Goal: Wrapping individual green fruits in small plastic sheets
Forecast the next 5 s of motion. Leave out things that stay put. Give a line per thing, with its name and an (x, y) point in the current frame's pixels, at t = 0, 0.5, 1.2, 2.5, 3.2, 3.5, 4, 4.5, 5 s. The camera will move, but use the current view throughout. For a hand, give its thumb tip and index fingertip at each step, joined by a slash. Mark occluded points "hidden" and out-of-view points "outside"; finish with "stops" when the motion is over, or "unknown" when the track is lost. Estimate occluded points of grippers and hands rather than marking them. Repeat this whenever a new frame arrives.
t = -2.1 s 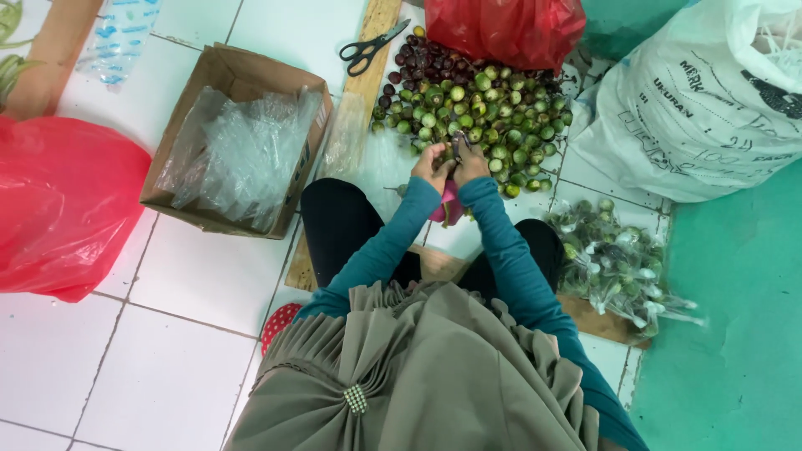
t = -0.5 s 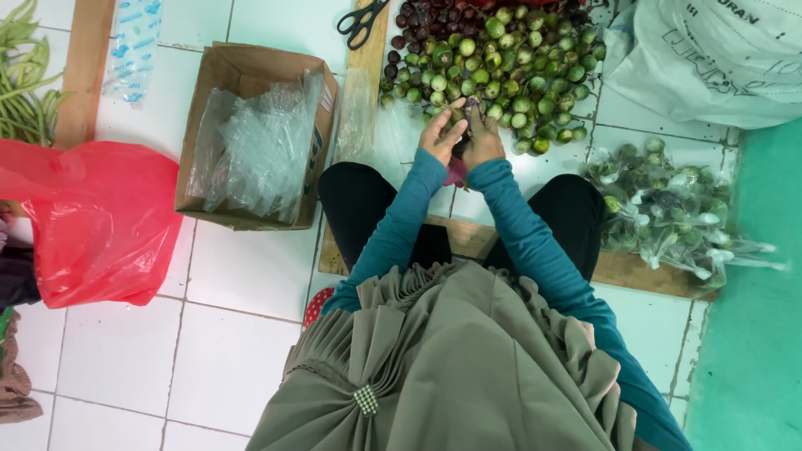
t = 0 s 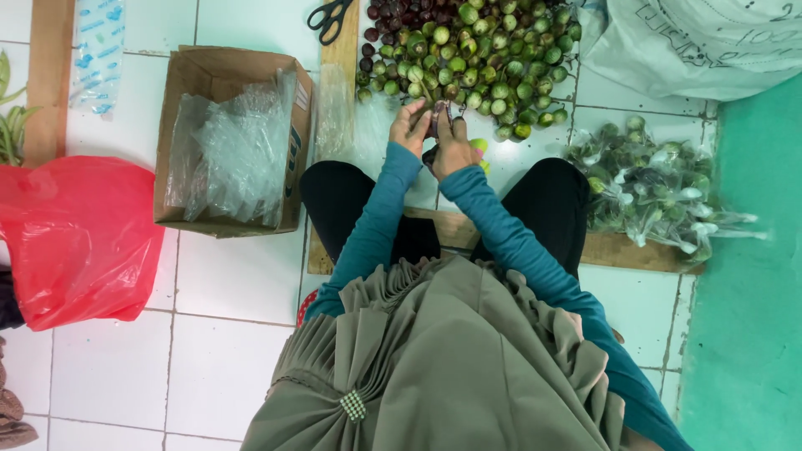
pink patterned pouch: (436, 144) (436, 168) (431, 167) (435, 172) (430, 156) (437, 174) (434, 155) (441, 178) (454, 157)
small round green fruit: hidden hidden hidden hidden hidden (429, 125) (432, 126) (436, 145) (440, 163)
left hand: (429, 113)/(424, 102) (435, 119)/(434, 105) (431, 115)/(426, 102) (424, 126)/(420, 108) (425, 123)/(422, 128) (425, 122)/(430, 122) (430, 118)/(426, 114) (437, 145)/(438, 139) (442, 153)/(444, 156)
right hand: (446, 144)/(442, 107) (451, 140)/(447, 105) (442, 147)/(442, 111) (446, 146)/(438, 114) (440, 157)/(438, 120) (446, 154)/(445, 119) (438, 168)/(440, 130) (449, 160)/(436, 140) (453, 145)/(450, 140)

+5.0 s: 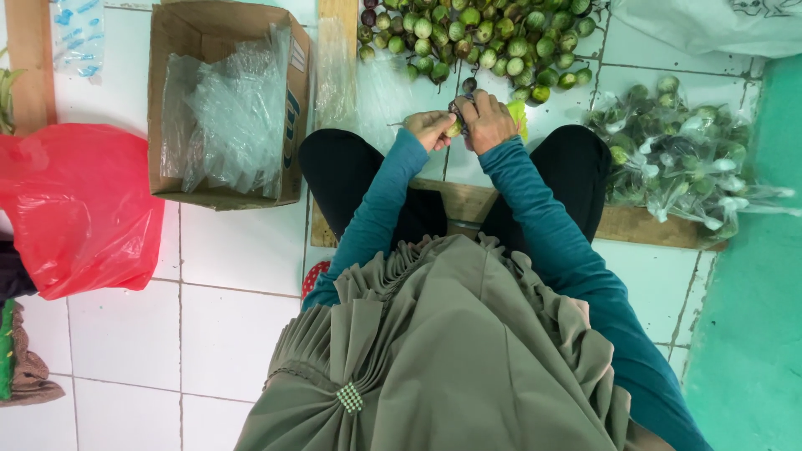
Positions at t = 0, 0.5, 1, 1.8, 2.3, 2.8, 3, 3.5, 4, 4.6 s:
pink patterned pouch: (466, 123) (464, 156) (465, 178) (480, 196) (470, 164) (439, 163) (430, 163) (468, 174) (453, 183) (453, 183)
small round green fruit: (451, 128) (428, 130) (413, 125) (413, 125) hidden hidden hidden hidden hidden hidden
small round green fruit: hidden hidden (461, 169) (476, 188) (471, 138) (433, 129) hidden hidden hidden hidden
small clear plastic bag: hidden hidden hidden hidden (427, 122) (429, 128) (429, 130) (431, 136) (440, 136) (440, 148)
left hand: (453, 118)/(455, 121) (432, 123)/(433, 118) (450, 130)/(445, 129) (390, 77)/(389, 68) (426, 126)/(426, 125) (435, 142)/(435, 142) (428, 146)/(428, 146) (428, 139)/(427, 136) (443, 137)/(441, 136) (425, 136)/(422, 135)
right hand: (466, 108)/(462, 103) (468, 129)/(473, 122) (467, 156)/(476, 155) (480, 179)/(488, 176) (482, 141)/(490, 134) (437, 132)/(439, 121) (426, 134)/(426, 121) (480, 153)/(487, 134) (451, 143)/(446, 120) (455, 142)/(462, 120)

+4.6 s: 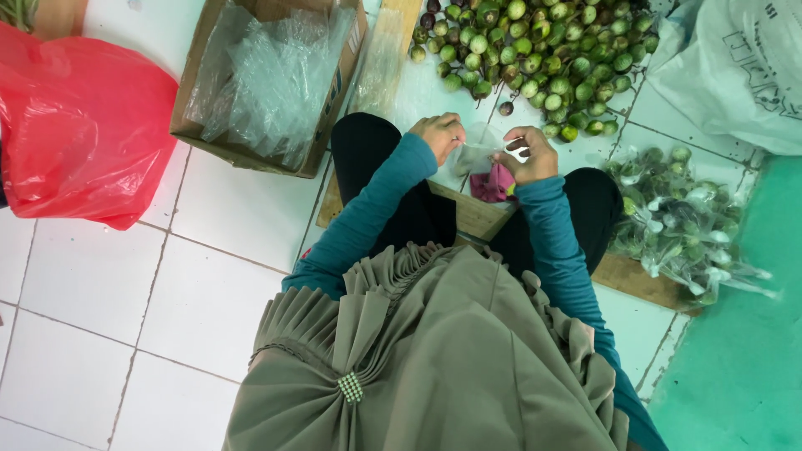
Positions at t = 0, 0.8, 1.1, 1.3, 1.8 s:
small clear plastic bag: (475, 158) (494, 156) (499, 159) (484, 149) (494, 172)
left hand: (462, 143)/(459, 141) (492, 179)/(494, 158) (496, 178)/(490, 187) (490, 168)/(494, 185) (495, 189)/(487, 204)
right hand: (492, 155)/(505, 136) (479, 146)/(487, 141) (544, 126)/(549, 113) (583, 128)/(598, 102) (592, 126)/(594, 119)

